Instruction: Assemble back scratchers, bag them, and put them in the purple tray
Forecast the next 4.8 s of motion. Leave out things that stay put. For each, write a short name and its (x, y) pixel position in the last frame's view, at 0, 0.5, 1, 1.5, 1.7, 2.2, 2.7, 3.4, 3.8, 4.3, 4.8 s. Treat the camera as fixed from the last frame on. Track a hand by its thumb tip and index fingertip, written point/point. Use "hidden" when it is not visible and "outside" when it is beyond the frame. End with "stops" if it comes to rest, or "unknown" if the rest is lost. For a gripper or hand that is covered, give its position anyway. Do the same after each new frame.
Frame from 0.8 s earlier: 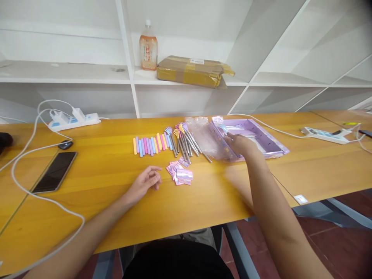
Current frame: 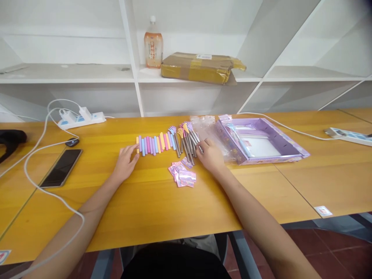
yellow handle grip: (137, 143) (137, 149) (134, 149) (153, 159) (155, 163) (161, 170) (164, 175) (167, 179) (166, 179) (167, 179) (162, 172)
telescopic rod with yellow claw: hidden hidden hidden (196, 141) (208, 127) (199, 153) (195, 158) (197, 158) (196, 158) (195, 159) (181, 148)
left hand: (138, 153)/(141, 146) (139, 156)/(137, 152) (134, 157)/(132, 151) (151, 169)/(149, 169) (154, 171)/(152, 172) (156, 177)/(158, 177) (158, 180)/(159, 181) (164, 185)/(160, 187) (163, 185)/(160, 187) (165, 184)/(161, 186) (161, 179)/(158, 182)
right hand: (198, 147)/(197, 148) (198, 147)/(199, 147) (198, 149)/(200, 147) (199, 141)/(201, 147) (208, 136)/(207, 142) (186, 160)/(184, 159) (184, 160)/(179, 165) (183, 164)/(182, 172) (183, 165)/(178, 172) (178, 169)/(174, 174) (176, 172)/(180, 169)

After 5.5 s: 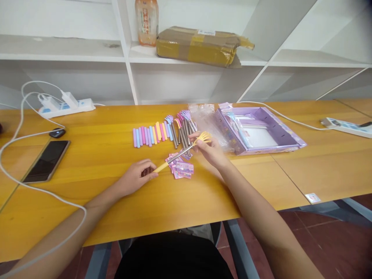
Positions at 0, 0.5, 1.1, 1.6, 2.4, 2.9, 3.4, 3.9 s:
yellow handle grip: (161, 167) (162, 168) (161, 170) (161, 171) (161, 171) (160, 171) (159, 168) (152, 165)
telescopic rod with yellow claw: (188, 149) (186, 152) (185, 154) (182, 157) (181, 159) (180, 161) (179, 158) (171, 159)
left hand: (158, 173)/(154, 175) (159, 174)/(155, 177) (159, 175)/(155, 177) (159, 175)/(154, 177) (158, 176)/(155, 177) (159, 175)/(155, 177) (157, 172)/(155, 173) (153, 167)/(153, 165)
right hand: (195, 141)/(190, 140) (199, 136)/(187, 148) (195, 141)/(182, 154) (190, 145)/(180, 158) (187, 149)/(176, 162) (185, 150)/(173, 163) (184, 153)/(176, 159) (176, 160)/(174, 158)

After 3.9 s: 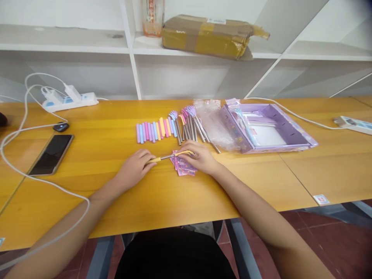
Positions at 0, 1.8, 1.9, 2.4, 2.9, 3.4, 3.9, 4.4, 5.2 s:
yellow handle grip: (155, 160) (99, 190) (98, 191) (145, 200) (157, 202) (158, 201) (102, 190) (95, 193) (95, 198)
telescopic rod with yellow claw: (175, 155) (184, 185) (183, 186) (182, 196) (178, 200) (178, 200) (180, 184) (181, 186) (182, 188)
left hand: (156, 162)/(156, 161) (96, 191)/(101, 186) (96, 193)/(100, 186) (145, 201)/(144, 202) (157, 201)/(156, 202) (159, 205)/(162, 198) (103, 192)/(104, 187) (90, 196)/(94, 190) (94, 203)/(96, 195)
right hand: (180, 156)/(178, 154) (255, 181)/(254, 182) (256, 181)/(254, 183) (210, 190)/(209, 196) (191, 198)/(189, 205) (192, 200)/(189, 202) (244, 181)/(236, 178) (257, 182)/(248, 178) (260, 183)/(251, 175)

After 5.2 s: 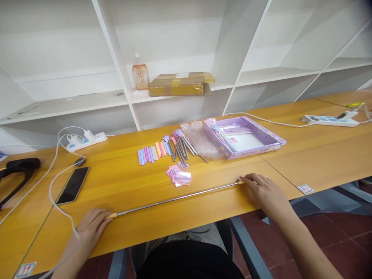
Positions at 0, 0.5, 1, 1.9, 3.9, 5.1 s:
yellow handle grip: (111, 215) (136, 214) (161, 215) (163, 215) (111, 214) (158, 212)
telescopic rod with yellow claw: (181, 198) (183, 200) (177, 209) (177, 209) (181, 197) (176, 201)
left hand: (110, 219)/(111, 214) (136, 217)/(137, 214) (160, 215)/(162, 216) (160, 216)/(165, 212) (113, 216)/(116, 210) (159, 212)/(161, 208)
right hand: (250, 185)/(240, 178) (221, 191)/(216, 189) (187, 205)/(188, 212) (192, 203)/(188, 206) unknown

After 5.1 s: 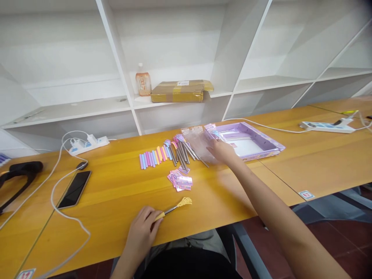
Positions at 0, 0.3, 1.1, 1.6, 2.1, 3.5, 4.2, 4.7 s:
yellow handle grip: (159, 216) (158, 215) (148, 194) (154, 179) (162, 176) (175, 177) (173, 180) (173, 184)
telescopic rod with yellow claw: (177, 205) (177, 204) (160, 170) (160, 161) (173, 157) (167, 164) (161, 169) (158, 178)
clear plastic bag: hidden hidden (192, 132) (158, 157) (164, 179) (149, 177) (136, 177) (123, 174)
left hand: (160, 217)/(163, 213) (160, 216)/(163, 213) (154, 195)/(158, 191) (163, 184)/(164, 186) (163, 184)/(162, 187) (154, 185)/(152, 187) (154, 177)/(153, 175) (140, 169)/(140, 170)
right hand: (209, 147)/(212, 144) (208, 149)/(213, 146) (194, 147)/(197, 150) (167, 168)/(166, 171) (168, 169)/(169, 170) (161, 185)/(169, 181) (161, 188)/(162, 178) (164, 184)/(170, 190)

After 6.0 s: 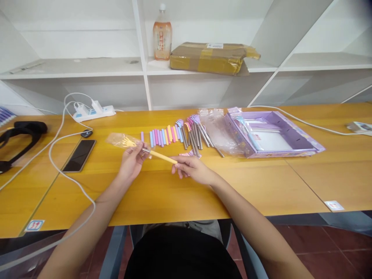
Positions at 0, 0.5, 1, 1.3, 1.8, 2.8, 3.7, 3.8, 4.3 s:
yellow handle grip: (163, 157) (165, 162) (153, 155) (154, 155) (156, 156) (156, 155) (166, 162) stops
telescopic rod with yellow claw: (138, 146) (138, 147) (138, 136) (140, 136) (140, 136) (143, 137) (160, 140) stops
clear plastic bag: (130, 143) (130, 141) (143, 142) (144, 142) (145, 143) (148, 145) (162, 149) stops
left hand: (141, 143)/(142, 145) (158, 154)/(160, 156) (163, 158)/(164, 161) (164, 159)/(165, 163) (165, 160)/(168, 159) (164, 158)/(167, 161) (167, 167)/(172, 177) (169, 169)/(172, 178) (168, 168)/(170, 180)
right hand: (174, 166)/(167, 163) (170, 171)/(170, 170) (166, 180)/(167, 163) (168, 172)/(169, 162) (168, 171)/(170, 164) (170, 175)/(172, 170) (170, 170)/(173, 170) (170, 170)/(172, 170) (170, 168)/(173, 160)

